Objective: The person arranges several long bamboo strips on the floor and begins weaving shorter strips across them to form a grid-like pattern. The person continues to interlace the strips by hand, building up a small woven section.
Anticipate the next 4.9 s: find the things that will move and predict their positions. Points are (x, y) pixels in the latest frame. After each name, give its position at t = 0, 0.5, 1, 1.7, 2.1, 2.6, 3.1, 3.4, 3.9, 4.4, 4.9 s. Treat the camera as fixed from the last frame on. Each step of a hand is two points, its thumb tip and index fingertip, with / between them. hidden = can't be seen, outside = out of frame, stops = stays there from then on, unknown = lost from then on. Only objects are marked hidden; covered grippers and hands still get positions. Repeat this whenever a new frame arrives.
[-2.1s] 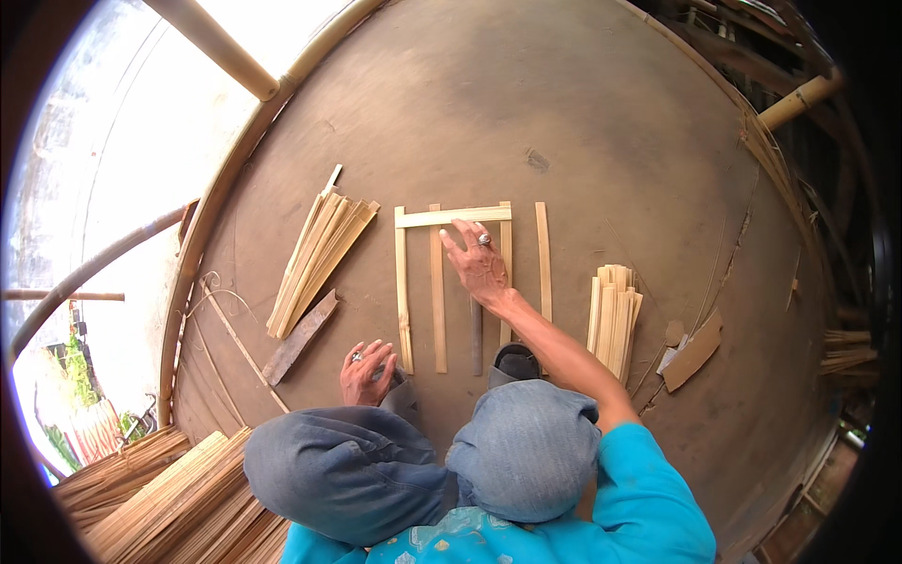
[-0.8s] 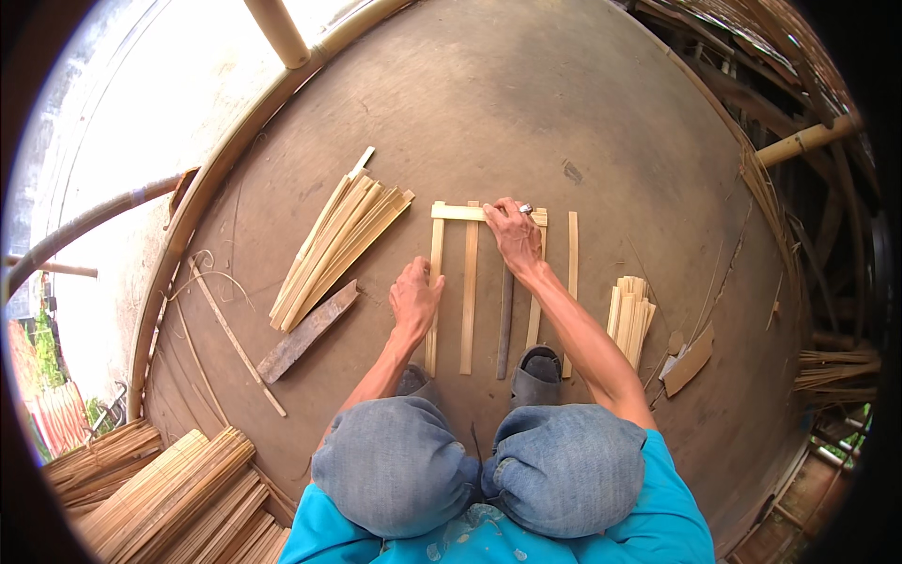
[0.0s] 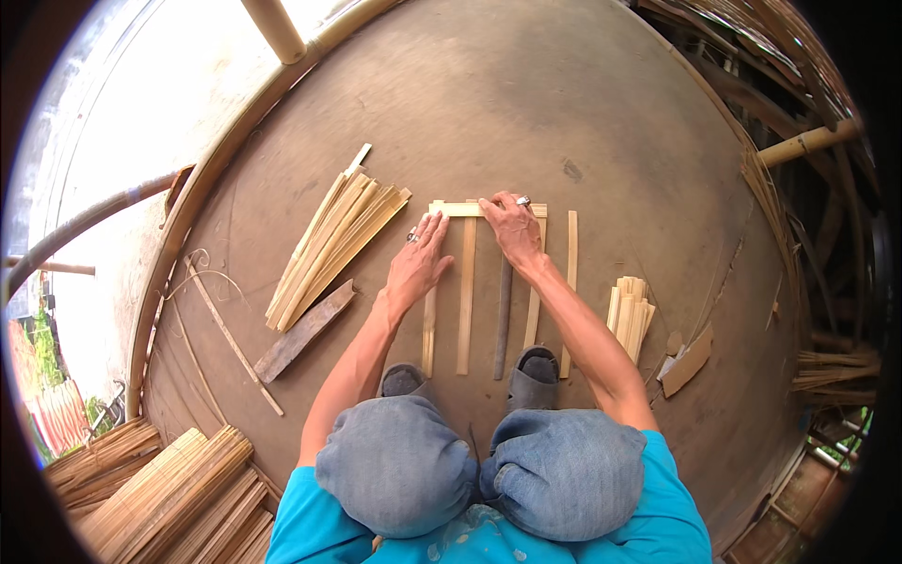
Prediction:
short pale bamboo strip: (488, 210) (492, 232) (490, 242) (499, 221) (498, 207) (506, 216) (504, 206) (492, 225) (488, 226) (488, 211) (484, 205)
left hand: (449, 258)/(444, 216) (424, 258)/(431, 228) (429, 322)/(428, 291) (415, 281)/(413, 267) (436, 218)/(424, 202) (444, 231)/(423, 226) (432, 226)/(425, 223) (428, 226)/(427, 225) (453, 241)/(454, 221) (452, 229)/(449, 222) (451, 227)/(448, 221)
right hand: (492, 216)/(482, 203) (498, 240)/(486, 225) (492, 245)/(486, 235) (500, 230)/(496, 217) (497, 217)/(494, 199) (505, 227)/(506, 209) (501, 215)/(500, 198) (489, 231)/(484, 218) (491, 233)/(482, 219) (501, 251)/(517, 243) (496, 254)/(511, 245)

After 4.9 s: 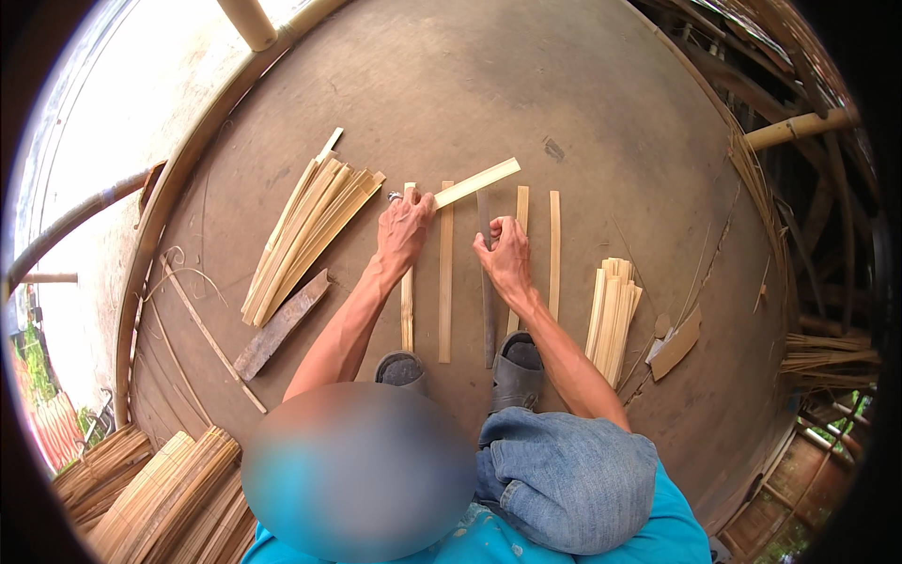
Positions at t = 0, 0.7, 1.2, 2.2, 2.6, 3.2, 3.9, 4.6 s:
short pale bamboo strip: (464, 188) (468, 208) stops
dark grey bamboo strip: (486, 278) (485, 277) (482, 279) (482, 279) (469, 276) (453, 273) stops
long light bamboo strip: (519, 271) (519, 271) (517, 274) (501, 281) stops
right hand: (478, 238)/(493, 228) (476, 236)/(489, 229) (511, 239)/(525, 227) (493, 245)/(507, 232) (459, 279)/(475, 249) (493, 268)/(510, 243) (438, 307)/(445, 268) (423, 314)/(430, 273)

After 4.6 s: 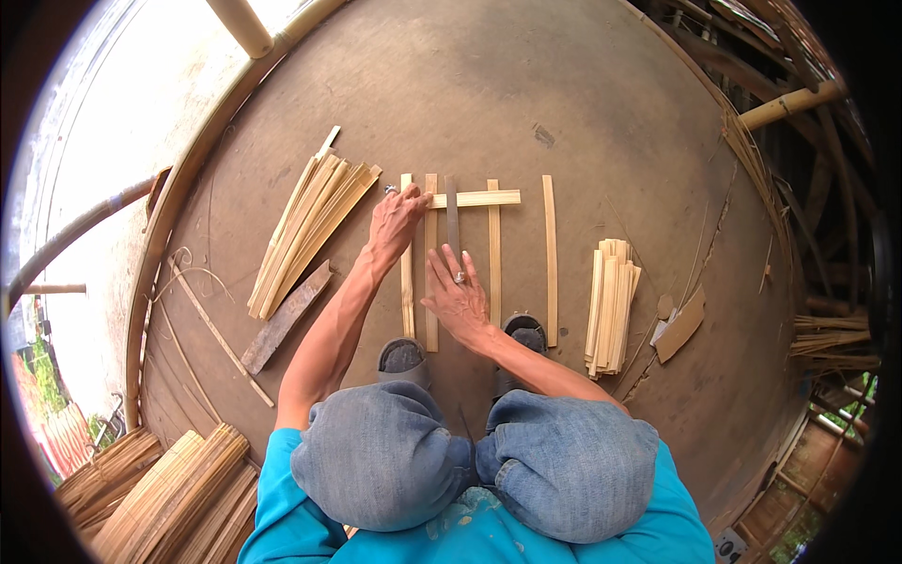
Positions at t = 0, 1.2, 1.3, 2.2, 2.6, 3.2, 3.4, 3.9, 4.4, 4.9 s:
long light bamboo strip: (495, 262) (495, 262) (495, 262) (495, 262) (495, 262) (495, 262) (495, 262) (495, 262) (488, 266) (473, 268)
left hand: (422, 206)/(427, 200) (432, 223)/(432, 199) (436, 229)/(434, 203) (416, 224)/(398, 205) (414, 222)/(399, 206) (419, 224)/(402, 196) (446, 224)/(441, 199) (453, 229)/(441, 207) (466, 213)/(468, 199) (469, 211)/(470, 198)
right hand: (424, 302)/(429, 262) (450, 267)/(464, 260) (452, 268)/(466, 261) (481, 210)/(479, 198) (482, 208)/(481, 201) (519, 208)/(524, 193) (551, 243)/(564, 229) (509, 257)/(522, 233) (477, 273)/(491, 245) (463, 274)/(472, 246)

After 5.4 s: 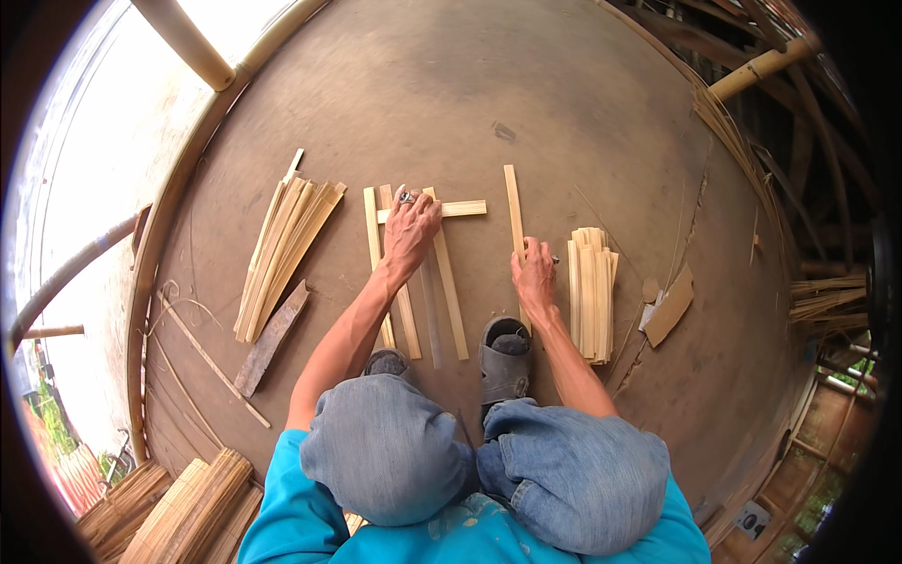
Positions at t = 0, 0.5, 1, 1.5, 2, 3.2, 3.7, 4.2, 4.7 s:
short pale bamboo strip: (431, 211) (432, 211) (432, 212) (429, 212) (430, 214) (429, 217) (428, 216) (430, 231) (434, 251)
long light bamboo strip: (519, 250) (479, 264) (476, 273) (478, 266) stops
left hand: (435, 213)/(434, 211) (435, 217)/(436, 209) (418, 235)/(409, 212) (385, 233)/(362, 202) (385, 235)/(362, 197) (383, 244)/(361, 220) (382, 233)/(365, 214) (397, 238)/(402, 210) (425, 248)/(422, 210)
right hand: (514, 256)/(525, 243) (476, 276)/(485, 256) (475, 275)/(489, 255) (471, 235)/(481, 212) (473, 236)/(482, 214) (468, 234)/(473, 209) (463, 225)/(447, 207) (462, 235)/(450, 221) (466, 259)/(453, 243)

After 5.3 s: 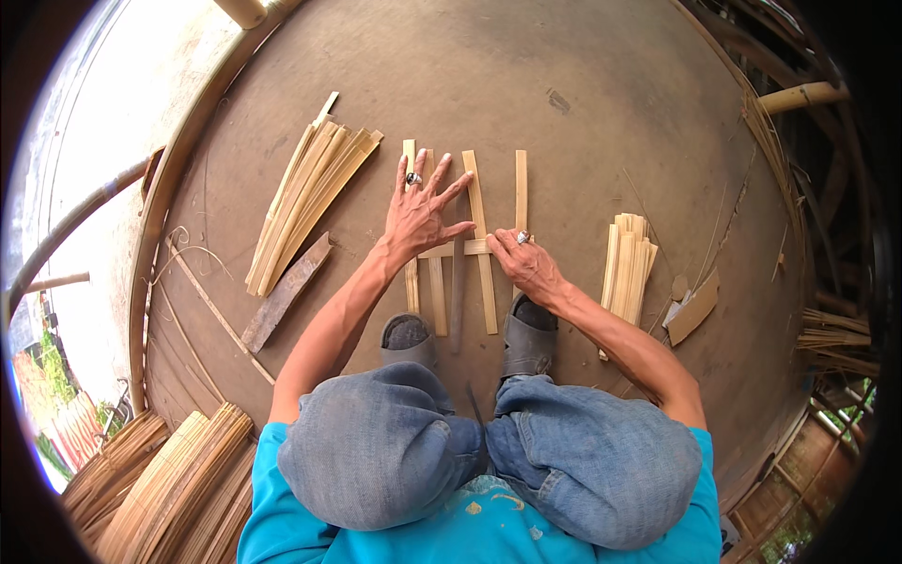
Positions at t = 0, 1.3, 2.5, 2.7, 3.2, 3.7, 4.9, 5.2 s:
short pale bamboo strip: (471, 247) (469, 253) (471, 303) (472, 303) (467, 304) (471, 312) stops
dark grey bamboo strip: (458, 264) (458, 264) (458, 264) (458, 264) (458, 264) (458, 264) (458, 264) (461, 324)
left hand: (472, 221)/(474, 173) (414, 236)/(393, 238) (410, 240)/(389, 205) (411, 237)/(392, 202) (404, 234)/(382, 203) (414, 231)/(394, 199) (413, 229)/(387, 199) (419, 293)/(407, 264)
right hand: (507, 256)/(496, 237) (484, 261)/(475, 248) (491, 304)/(486, 300) (491, 305)/(485, 301) (490, 307)/(478, 299) (490, 317)/(474, 304) (485, 318)/(475, 306) (459, 316)/(479, 305)

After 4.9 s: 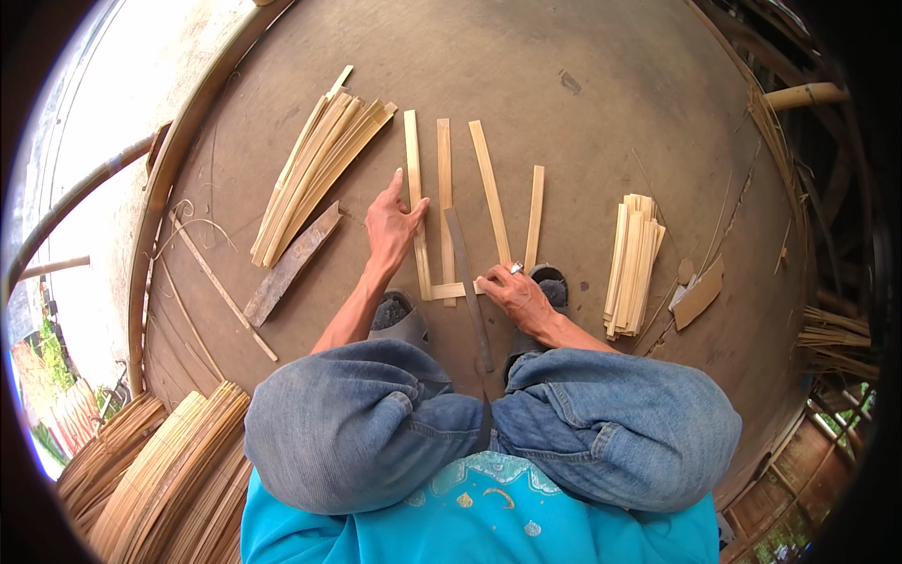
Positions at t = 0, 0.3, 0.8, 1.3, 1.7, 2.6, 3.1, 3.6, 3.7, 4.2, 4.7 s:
dark grey bamboo strip: (469, 289) (473, 288) (479, 254) (479, 214) (471, 210) (486, 211) stops
left hand: (423, 202)/(398, 173) (428, 266)/(417, 236) (436, 303)/(439, 287) (435, 302)/(440, 287) (433, 303)/(438, 289) (438, 299)/(443, 286) (441, 297)/(445, 285) (435, 301)/(437, 287) stops
right hand: (493, 293)/(483, 282) (468, 291)/(487, 281) (469, 241)/(488, 246) (471, 194)/(491, 200) (465, 188)/(485, 195) (507, 219)/(525, 226) (478, 243)/(495, 239) (439, 244)/(461, 240) (441, 242)/(461, 239) (440, 227)/(460, 223) (441, 222)/(456, 198)

